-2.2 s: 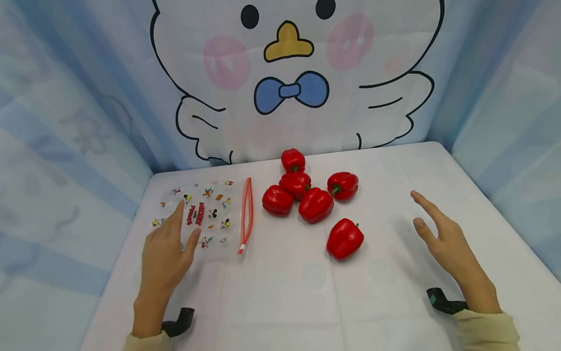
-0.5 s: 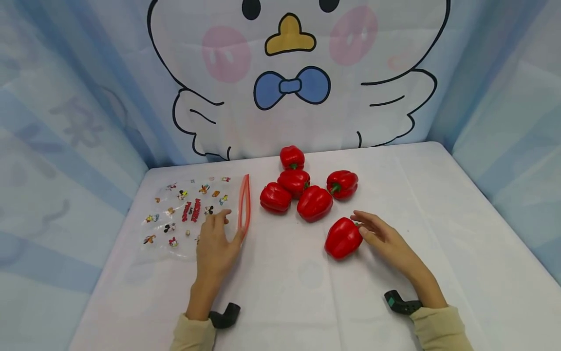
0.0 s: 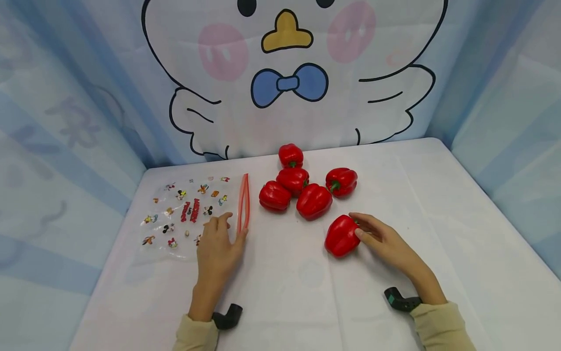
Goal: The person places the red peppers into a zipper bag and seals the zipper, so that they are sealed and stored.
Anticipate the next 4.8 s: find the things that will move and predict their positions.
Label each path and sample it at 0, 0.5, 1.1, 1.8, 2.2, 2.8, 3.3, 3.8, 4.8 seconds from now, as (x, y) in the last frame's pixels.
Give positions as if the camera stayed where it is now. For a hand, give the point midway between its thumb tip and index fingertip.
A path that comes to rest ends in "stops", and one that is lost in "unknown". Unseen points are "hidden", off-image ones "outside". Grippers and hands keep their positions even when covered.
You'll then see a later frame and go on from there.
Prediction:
red bell pepper: (343, 236) (342, 236) (336, 236) (315, 232) (302, 223) (275, 208) (248, 204) (238, 213) (237, 222)
left hand: (241, 222) (236, 226) (232, 225) (228, 222) (227, 222) (226, 222) (225, 223) (222, 221) (227, 223)
right hand: (352, 223) (351, 225) (346, 226) (329, 225) (317, 218) (289, 205) (259, 204) (246, 213) (243, 222)

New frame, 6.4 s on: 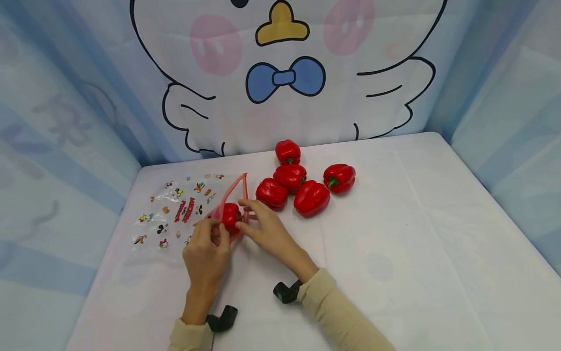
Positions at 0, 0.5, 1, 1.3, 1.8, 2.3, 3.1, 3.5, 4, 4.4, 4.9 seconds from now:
red bell pepper: (227, 217) (215, 216) stops
red bell pepper: (339, 177) (339, 177) (339, 177) (339, 177) (339, 177) (339, 177) (339, 179) (342, 177) (340, 170) (328, 168) (305, 171)
right hand: (241, 213) (264, 195) (298, 180) (320, 171) (351, 165) (348, 172) (347, 176) (350, 175) (349, 168) (338, 165) (314, 168)

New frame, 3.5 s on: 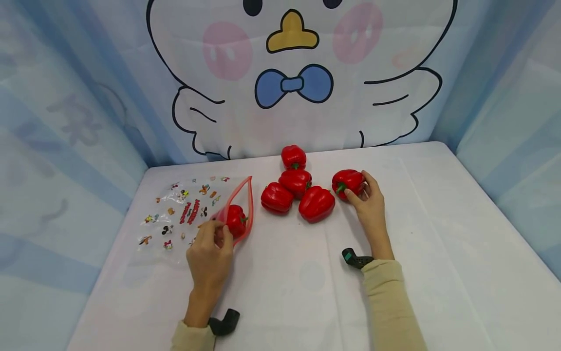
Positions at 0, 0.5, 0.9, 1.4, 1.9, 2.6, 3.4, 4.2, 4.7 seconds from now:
red bell pepper: (348, 183) (346, 175) (335, 173) (312, 175) (284, 192) (260, 213) (246, 227) (245, 231) (240, 232)
right hand: (355, 181) (355, 174) (344, 171) (321, 173) (294, 187) (268, 205) (252, 216) (248, 220) (247, 221)

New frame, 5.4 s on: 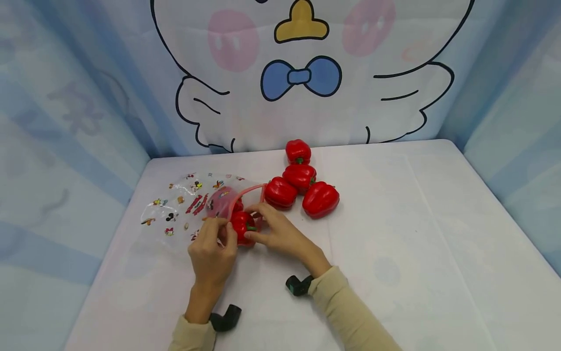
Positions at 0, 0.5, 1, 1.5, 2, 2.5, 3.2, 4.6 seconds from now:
red bell pepper: (240, 228) (238, 226) (229, 228) (222, 230) stops
left hand: (231, 223) (234, 224) (236, 225) (235, 225) (236, 223) (236, 221) (241, 215) (235, 217)
right hand: (248, 224) (240, 224) (239, 224) (238, 224) (259, 221) (299, 194) (344, 185) (330, 198)

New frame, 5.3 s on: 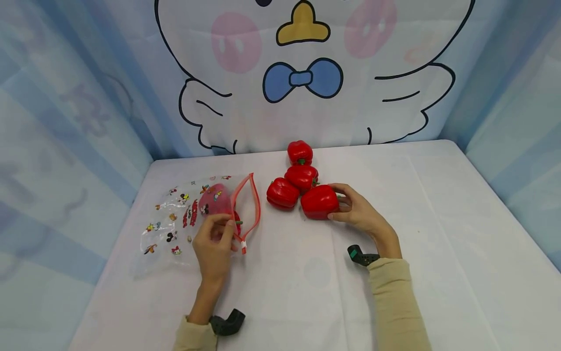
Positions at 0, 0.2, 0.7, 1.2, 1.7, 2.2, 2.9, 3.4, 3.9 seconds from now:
red bell pepper: (320, 202) (321, 200) (313, 200) (289, 205) (264, 209) (251, 218) (242, 221) (237, 223) (230, 228)
right hand: (329, 200) (330, 199) (322, 198) (300, 203) (274, 205) (261, 215) (249, 219) (244, 222) (241, 228)

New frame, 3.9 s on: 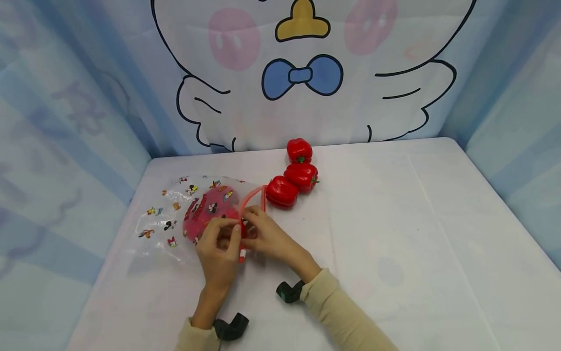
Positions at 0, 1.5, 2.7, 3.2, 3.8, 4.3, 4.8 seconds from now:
red bell pepper: (229, 227) (211, 240) (204, 242) stops
right hand: (239, 228) (234, 234) (261, 210) (276, 187) (284, 188) (284, 193) (285, 196)

